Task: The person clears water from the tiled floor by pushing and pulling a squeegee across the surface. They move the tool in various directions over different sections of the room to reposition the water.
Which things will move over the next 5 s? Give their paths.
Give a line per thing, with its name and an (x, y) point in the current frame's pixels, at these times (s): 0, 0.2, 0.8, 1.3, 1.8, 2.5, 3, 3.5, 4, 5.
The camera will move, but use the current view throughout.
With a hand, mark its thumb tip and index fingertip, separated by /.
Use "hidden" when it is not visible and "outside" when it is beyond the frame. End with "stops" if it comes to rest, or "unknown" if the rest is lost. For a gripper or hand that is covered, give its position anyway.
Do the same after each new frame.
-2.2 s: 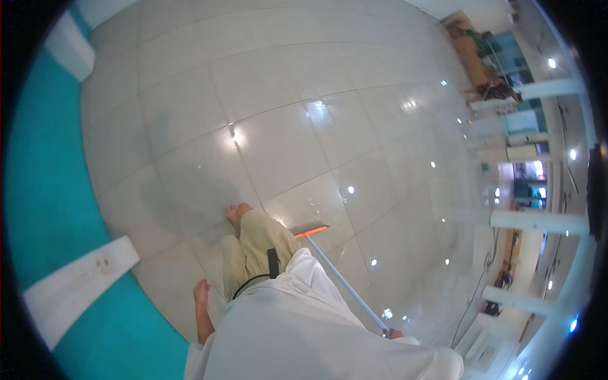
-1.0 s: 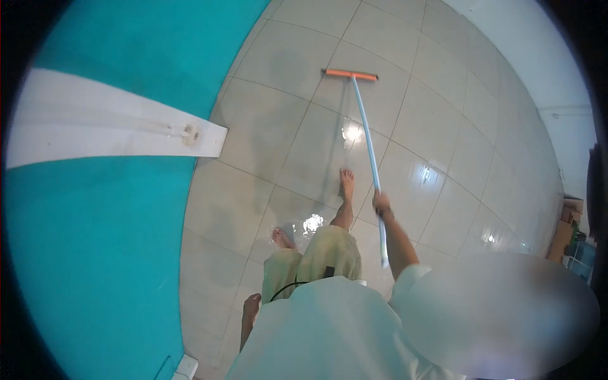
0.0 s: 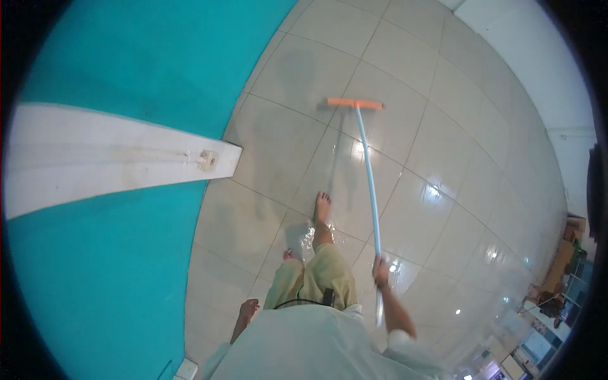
orange floor squeegee with light blue handle: (369, 169) (361, 90) (322, 222) (313, 300) (290, 229) (272, 315) (221, 288) (229, 246) (236, 244) (263, 278)
left hand: (257, 300)/(258, 299) (253, 295)/(255, 294) (227, 314)/(231, 313) (226, 335)/(227, 333) (237, 352)/(238, 349) (218, 357)/(219, 355) (224, 356)/(226, 354) (266, 372)/(266, 370) (255, 374)/(257, 373) (238, 363)/(238, 360)
right hand: (378, 254)/(377, 260) (370, 133)/(371, 142) (327, 288)/(330, 292) (314, 377)/(317, 378) (299, 261)/(300, 271) (290, 357)/(298, 357) (283, 335)/(294, 332) (304, 276)/(316, 270) (306, 279)/(317, 276) (319, 323)/(330, 322)

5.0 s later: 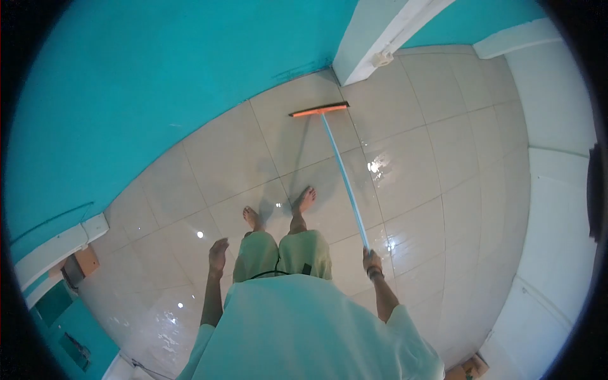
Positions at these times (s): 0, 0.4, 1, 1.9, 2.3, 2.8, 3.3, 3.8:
orange floor squeegee with light blue handle: (343, 169) (371, 177) (343, 156) (194, 198) (247, 125) (183, 174) (139, 237) (153, 229)
left hand: (227, 242)/(228, 238) (328, 253)/(332, 247) (283, 221)/(295, 221) (129, 278)/(139, 274) (175, 186)/(190, 183) (132, 236)/(142, 231) (112, 300)/(117, 296) (119, 288)/(128, 283)
right hand: (365, 245)/(368, 252) (367, 249)/(362, 257) (334, 159)/(334, 163) (179, 215)/(182, 218) (255, 130)/(255, 137) (192, 178)/(196, 184) (139, 246)/(147, 247) (157, 236)/(160, 238)

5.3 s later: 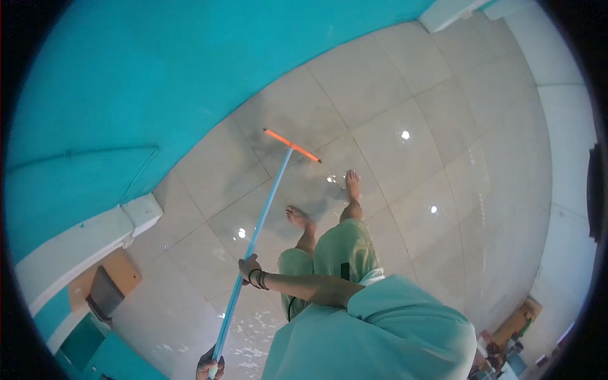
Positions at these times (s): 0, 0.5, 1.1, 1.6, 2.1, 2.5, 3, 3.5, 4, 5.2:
orange floor squeegee with light blue handle: (264, 213) (420, 91) (393, 114) (304, 249) (294, 353) (359, 352) (444, 312) (434, 337) (329, 339) (262, 305)
left hand: (215, 357)/(219, 348) (379, 160)/(378, 155) (367, 200)/(370, 197) (280, 345)/(285, 340) outside (337, 369)/(328, 370) (499, 289)/(489, 288) (467, 323)/(457, 328) outside (259, 377)/(259, 370)
right hand: (241, 252)/(253, 252) (399, 107)/(399, 114) (370, 139)/(371, 148) (287, 266)/(291, 276) (330, 295)/(326, 288) (389, 347)/(400, 336) (345, 348)/(353, 341) (367, 356)/(375, 348) (327, 343)/(322, 339) (246, 306)/(248, 295)

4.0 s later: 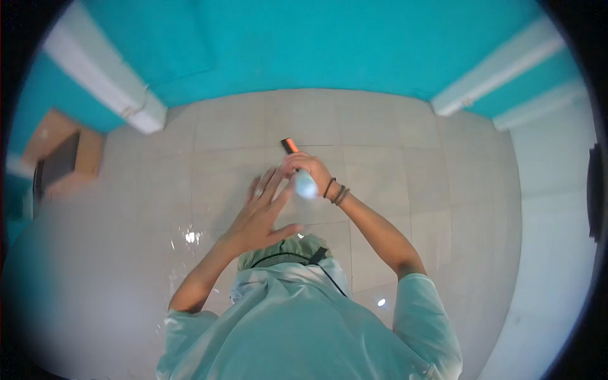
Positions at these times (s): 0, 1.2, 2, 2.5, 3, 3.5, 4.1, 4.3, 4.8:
orange floor squeegee with light blue handle: (299, 166) (254, 136) (283, 115) (344, 87) (392, 104) (376, 112) (267, 146) (234, 166) (268, 125)
left hand: (286, 216)/(288, 182) (169, 255)/(176, 245) (281, 113)/(295, 143) (340, 93)/(343, 103) (372, 112)/(374, 117) (352, 121)/(356, 125) (200, 180)/(204, 185) (153, 214)/(159, 216) (187, 186)/(194, 187)
right hand: (293, 177)/(292, 165) (245, 125)/(250, 124) (281, 115)/(283, 120) (333, 102)/(335, 103) (377, 117)/(379, 113) (367, 119)/(366, 126) (241, 161)/(240, 170) (204, 182)/(202, 191) (232, 147)/(229, 153)

